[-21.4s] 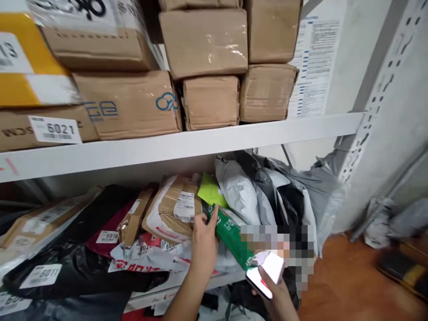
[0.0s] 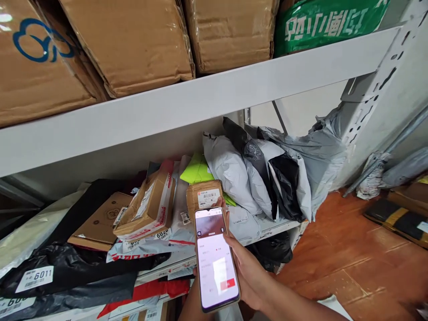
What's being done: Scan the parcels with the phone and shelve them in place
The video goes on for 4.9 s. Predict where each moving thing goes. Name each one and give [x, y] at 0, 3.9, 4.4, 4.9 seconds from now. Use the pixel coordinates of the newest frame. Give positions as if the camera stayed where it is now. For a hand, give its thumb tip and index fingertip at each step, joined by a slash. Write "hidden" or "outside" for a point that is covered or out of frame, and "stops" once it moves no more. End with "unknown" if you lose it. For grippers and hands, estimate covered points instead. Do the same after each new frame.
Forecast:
smartphone: [216, 259] [223, 281] [230, 252] [228, 227]
right hand: [221, 231]/[202, 241] [239, 297]/[225, 252] [242, 255]/[232, 234] [236, 229]/[231, 216]

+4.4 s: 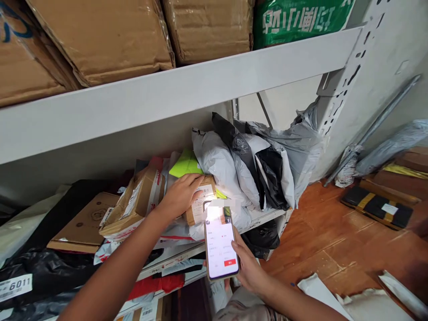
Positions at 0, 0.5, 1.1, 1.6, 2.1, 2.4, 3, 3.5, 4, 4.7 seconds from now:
smartphone: [220, 241] [218, 218] [222, 225] [214, 240] [199, 245] [199, 247] [198, 246] [201, 248] [202, 257] [207, 270]
small brown parcel with white label: [200, 200] [197, 206] [191, 204] [188, 207] [185, 203] [185, 202] [184, 202] [185, 201] stops
left hand: [200, 189]/[203, 177] [202, 186]/[202, 185] [192, 181]/[190, 184] [188, 188]/[196, 192] [191, 198]/[188, 200] [193, 193]/[189, 197] [191, 191]/[194, 196] [190, 193]/[189, 196] [188, 192]/[192, 194] [188, 188]/[194, 192]
right hand: [231, 242]/[222, 224] [225, 220]/[221, 208] [228, 228]/[225, 209] [223, 243]/[211, 221] [209, 239]/[195, 226] [208, 240]/[194, 229] [210, 241]/[195, 225] [212, 242]/[196, 228] [216, 251]/[198, 228] [228, 262]/[202, 238]

